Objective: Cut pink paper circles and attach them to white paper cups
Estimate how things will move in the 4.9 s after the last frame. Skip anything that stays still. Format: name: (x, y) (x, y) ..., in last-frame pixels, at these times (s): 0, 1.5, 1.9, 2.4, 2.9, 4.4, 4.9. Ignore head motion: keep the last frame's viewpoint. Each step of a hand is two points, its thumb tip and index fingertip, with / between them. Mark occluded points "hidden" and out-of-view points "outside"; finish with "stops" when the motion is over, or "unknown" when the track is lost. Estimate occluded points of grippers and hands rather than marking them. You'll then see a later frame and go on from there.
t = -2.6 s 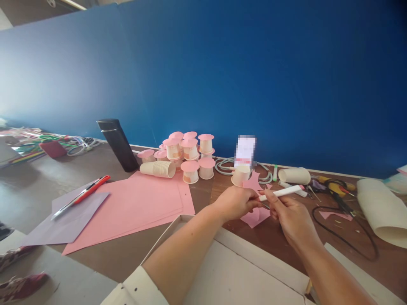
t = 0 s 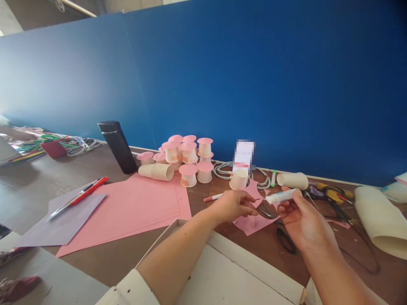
white glue stick: (281, 197) (262, 210) (265, 210) (267, 208) (261, 214) (269, 208) (264, 211)
clear glue stick cap: (269, 200) hidden hidden hidden (223, 196) stops
pink paper circle: hidden (240, 221) (239, 223) (244, 222) (245, 218) (250, 219) (247, 224)
left hand: (259, 216)/(256, 203) (231, 225)/(238, 219) (230, 229)/(239, 216) (236, 227)/(238, 218) (232, 222)/(236, 220) (236, 212)/(240, 212) (227, 225)/(237, 225)
right hand: (294, 189)/(287, 188) (263, 203)/(258, 201) (263, 202)/(260, 200) (266, 199)/(260, 199) (260, 204)/(253, 204) (265, 200)/(261, 197) (259, 203)/(258, 205)

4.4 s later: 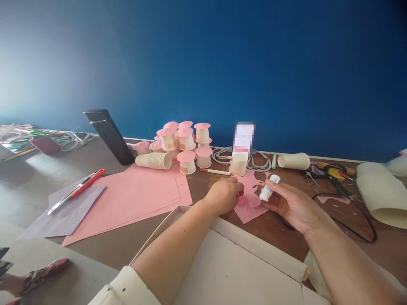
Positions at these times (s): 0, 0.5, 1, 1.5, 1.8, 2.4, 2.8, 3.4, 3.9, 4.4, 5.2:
white glue stick: (269, 188) (264, 192) (265, 189) (264, 189) (259, 191) (255, 192) (251, 193) (250, 193) (248, 193) (245, 198) (256, 190)
pink paper circle: (251, 201) (247, 205) (245, 202) (242, 204) (245, 202) stops
left hand: (236, 195)/(240, 195) (228, 207)/(238, 207) (241, 217)/(238, 205) (240, 197)/(239, 202) (242, 197)/(239, 198) (240, 193)/(238, 197) (240, 192)/(237, 196) (240, 191)/(236, 197) (242, 192)/(238, 197) (238, 192)/(236, 197) (238, 193)/(236, 197)
right hand: (265, 181)/(261, 179) (260, 184)/(258, 186) (263, 182)/(260, 180) (261, 182)/(258, 186) (253, 186)/(253, 191) (248, 191)/(251, 191) (245, 193)/(248, 191) (243, 194)/(247, 192) (243, 196)/(245, 192) (240, 201)/(246, 203) (249, 191)/(251, 189)

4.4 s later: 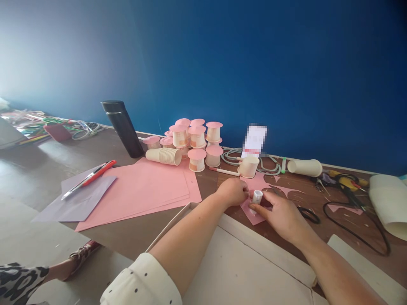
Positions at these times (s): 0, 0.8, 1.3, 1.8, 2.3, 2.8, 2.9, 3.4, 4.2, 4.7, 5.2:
white glue stick: (256, 200) (268, 193) (262, 194) (260, 196) (259, 197) (260, 201) (259, 203) (269, 194) (259, 196) (261, 199) (266, 195)
right hand: (251, 203)/(256, 205) (261, 194)/(263, 192) (256, 196)/(256, 191) (255, 198)/(255, 192) (254, 199)/(254, 193) (254, 203)/(254, 201) (253, 204)/(254, 203) (263, 195)/(265, 195) (253, 197)/(253, 194) (254, 199)/(256, 197) (258, 196)/(263, 196)

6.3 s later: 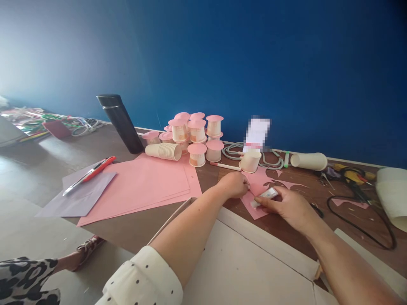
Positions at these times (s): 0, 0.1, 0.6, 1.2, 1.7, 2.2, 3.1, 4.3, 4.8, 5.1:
white glue stick: (265, 197) (266, 196) (267, 193) (267, 196) (262, 199) (277, 189) (264, 198) (268, 195) (262, 198) (264, 196)
right hand: (257, 196)/(263, 198) (257, 197)/(262, 196) (260, 191)/(262, 189) (259, 196)/(264, 196) (253, 200)/(262, 201) (266, 188)/(269, 189) (255, 200)/(266, 204) (260, 192)/(265, 196) (252, 198)/(264, 204) (255, 196)/(264, 200)

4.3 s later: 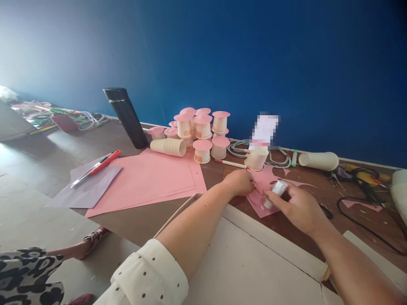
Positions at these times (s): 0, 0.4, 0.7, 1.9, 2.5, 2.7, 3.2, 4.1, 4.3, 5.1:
white glue stick: (275, 193) (269, 196) (271, 194) (279, 190) (275, 196) (273, 199) (271, 196) (272, 194) (271, 195) (286, 185)
pink paper circle: (261, 197) (260, 196) (261, 195) (266, 202) (264, 204) (264, 206) (264, 205) stops
left hand: (253, 185)/(252, 191) (253, 185)/(252, 192) (253, 186)/(253, 191) (262, 200)/(258, 190) (259, 194)/(257, 195) stops
right hand: (267, 190)/(271, 194) (259, 196)/(271, 202) (262, 194)/(271, 199) (267, 186)/(271, 190) (266, 194)/(273, 198) (263, 197)/(275, 203) (260, 195)/(273, 200) (261, 192)/(270, 195) (259, 194)/(267, 195) (274, 181)/(277, 185)

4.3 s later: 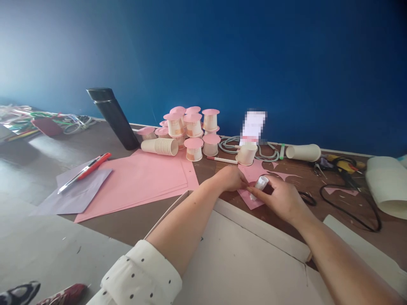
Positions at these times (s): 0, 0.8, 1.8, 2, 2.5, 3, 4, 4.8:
white glue stick: (259, 187) (272, 176) (286, 171) (280, 173) (286, 171) (284, 171) stops
left hand: (249, 188)/(245, 190) (248, 188)/(247, 188) (234, 163)/(224, 165) (237, 171)/(225, 165) (263, 176)/(260, 173) stops
right hand: (248, 187)/(256, 188) (262, 174)/(265, 177) (278, 165)/(276, 173) (273, 166)/(272, 172) (279, 166)/(277, 165) (276, 167)/(276, 166) (277, 166)/(275, 166) (273, 171)/(274, 168)

